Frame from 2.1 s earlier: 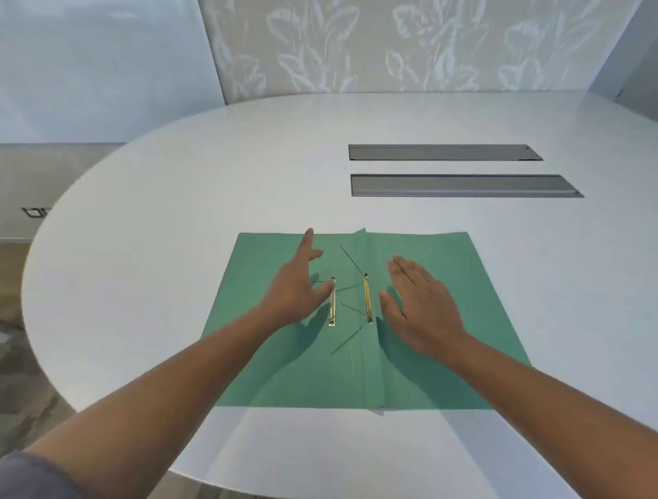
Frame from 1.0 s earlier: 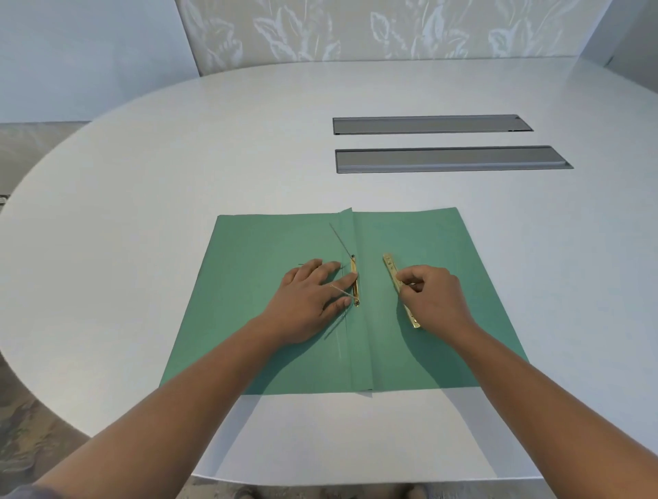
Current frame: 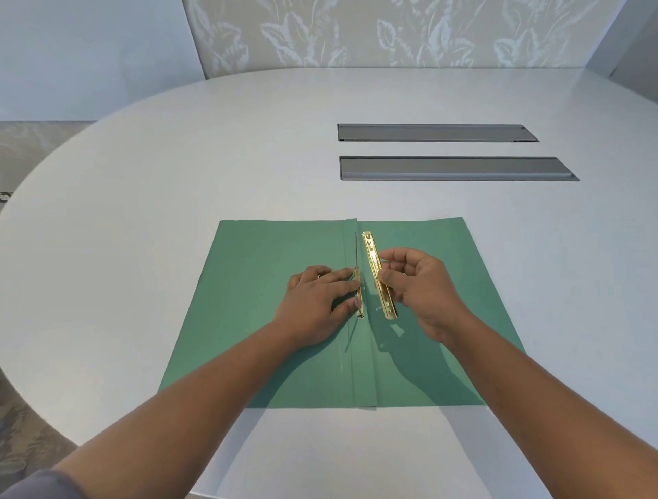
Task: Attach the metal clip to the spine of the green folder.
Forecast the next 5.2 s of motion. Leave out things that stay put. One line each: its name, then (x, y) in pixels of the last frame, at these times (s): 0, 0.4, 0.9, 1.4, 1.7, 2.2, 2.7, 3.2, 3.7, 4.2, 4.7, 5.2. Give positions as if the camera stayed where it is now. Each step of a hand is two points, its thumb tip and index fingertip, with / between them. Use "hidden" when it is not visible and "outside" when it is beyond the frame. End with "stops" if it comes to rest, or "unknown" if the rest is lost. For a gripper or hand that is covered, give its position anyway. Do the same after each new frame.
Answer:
gold metal clip bar: (379, 276) (366, 258) (367, 258) (366, 260) (362, 271) (364, 291) (361, 287) (368, 281) (368, 260) stops
left hand: (358, 297)/(358, 280) (357, 265)/(345, 261) (347, 253)/(358, 248) (346, 257)/(355, 260) (346, 258)/(345, 241) (347, 332)/(355, 307) (357, 304)/(360, 304) (355, 286)/(358, 285) (356, 288)/(364, 278) (359, 289)/(366, 273) stops
right hand: (380, 274)/(380, 259) (365, 255)/(363, 240) (364, 254)/(362, 241) (366, 256)/(360, 245) (362, 266)/(359, 258) (368, 296)/(362, 278) (366, 326)/(370, 279) (384, 299)/(377, 283) (382, 258)/(382, 259) (383, 267)/(377, 262) (388, 269)/(381, 263) (388, 273)/(381, 265)

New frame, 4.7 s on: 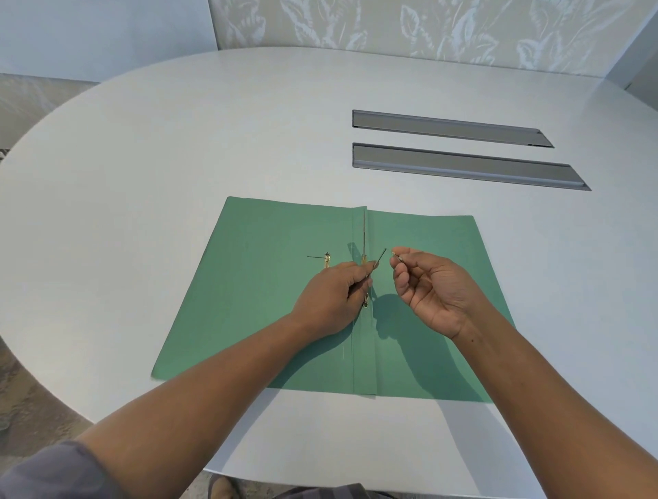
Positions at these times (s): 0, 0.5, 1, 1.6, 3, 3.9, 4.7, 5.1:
gold metal clip bar: (382, 249) (380, 247) (367, 264) (361, 277) (364, 284) stops
left hand: (368, 278)/(376, 262) (370, 281)/(380, 260) (364, 288)/(357, 279) (356, 278)/(365, 268) (363, 292)/(359, 281) (366, 293)/(361, 276) stops
right hand: (398, 260)/(392, 253) (399, 264)/(391, 255) (382, 292)/(379, 286) (370, 304)/(373, 299) (374, 295)/(362, 300) (376, 309)/(362, 309) (374, 322)/(376, 337) (364, 327)/(356, 337)

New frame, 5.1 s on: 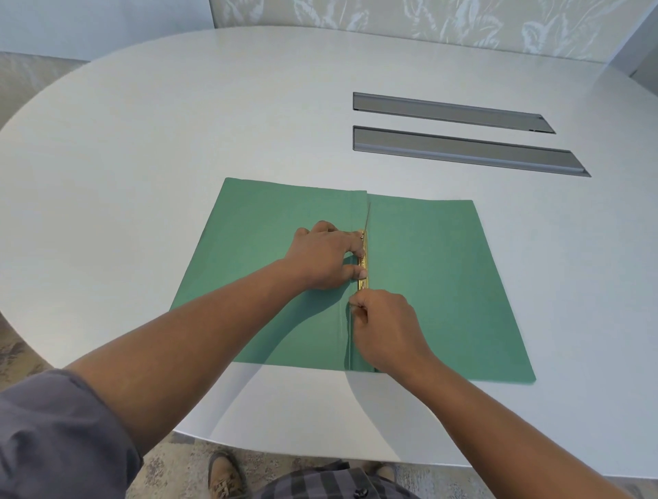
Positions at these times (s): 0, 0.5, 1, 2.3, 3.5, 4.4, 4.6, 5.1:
right hand: (363, 307)/(356, 316) (368, 308)/(370, 295) (367, 312)/(364, 297) (376, 247)/(373, 234) (365, 233)/(366, 233) (362, 229)/(367, 229) (362, 230)/(365, 226) (362, 230)/(367, 220)

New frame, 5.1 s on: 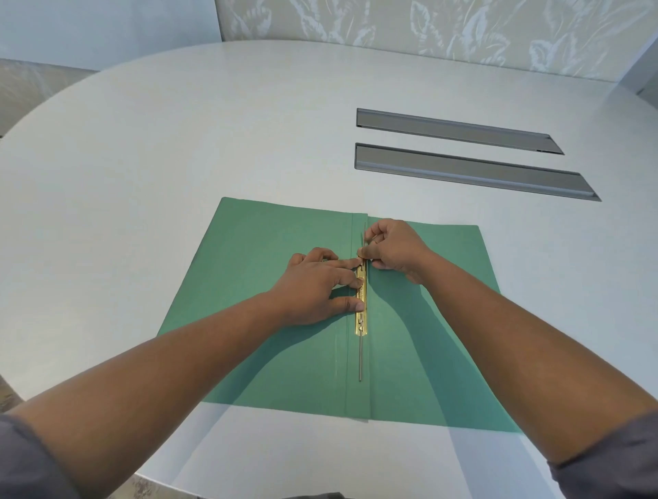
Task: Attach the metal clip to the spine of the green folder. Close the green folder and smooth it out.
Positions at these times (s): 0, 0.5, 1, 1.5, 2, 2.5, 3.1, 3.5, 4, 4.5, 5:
green folder: (347, 309) (347, 309) (347, 309) (347, 309) (347, 309) (348, 299) (347, 299) (381, 310) (426, 297) (411, 304) (400, 308)
left hand: (364, 305)/(361, 284) (363, 305)/(361, 282) (363, 304)/(361, 283) (359, 297)/(356, 282) (271, 265)/(247, 243) (235, 256)/(204, 234) (234, 166)/(230, 133) (336, 138)/(343, 133) (399, 223)/(395, 210) (388, 290)/(377, 255) (364, 287)/(353, 251)
right hand: (361, 255)/(366, 244) (362, 252)/(363, 238) (367, 269)/(362, 257) (369, 299)/(367, 275) (371, 296)/(368, 271) (370, 290)/(366, 266) (368, 289)/(365, 267) (378, 281)/(369, 273) (518, 230)/(473, 244) (482, 305)/(462, 279) (431, 304)/(448, 297)

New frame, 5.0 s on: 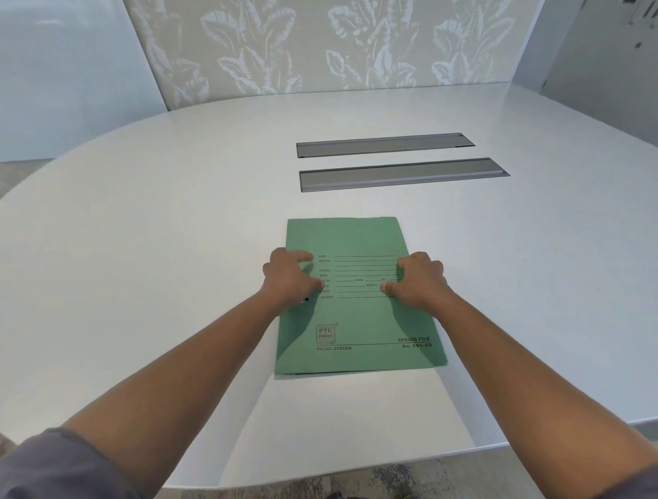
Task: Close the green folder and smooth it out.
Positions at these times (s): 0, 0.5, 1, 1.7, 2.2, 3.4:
green folder: (355, 292) (351, 289) (322, 236) (275, 179) (248, 162) (251, 167)
left hand: (323, 283)/(308, 257) (309, 271)/(297, 251) (277, 231)/(262, 209) (233, 215)/(235, 198) (213, 192)/(215, 186) (215, 195)/(216, 198)
right hand: (381, 284)/(396, 276) (382, 284)/(394, 278) (382, 263)/(377, 248) (327, 209)/(328, 193) (294, 200)/(290, 188) (290, 198)/(295, 202)

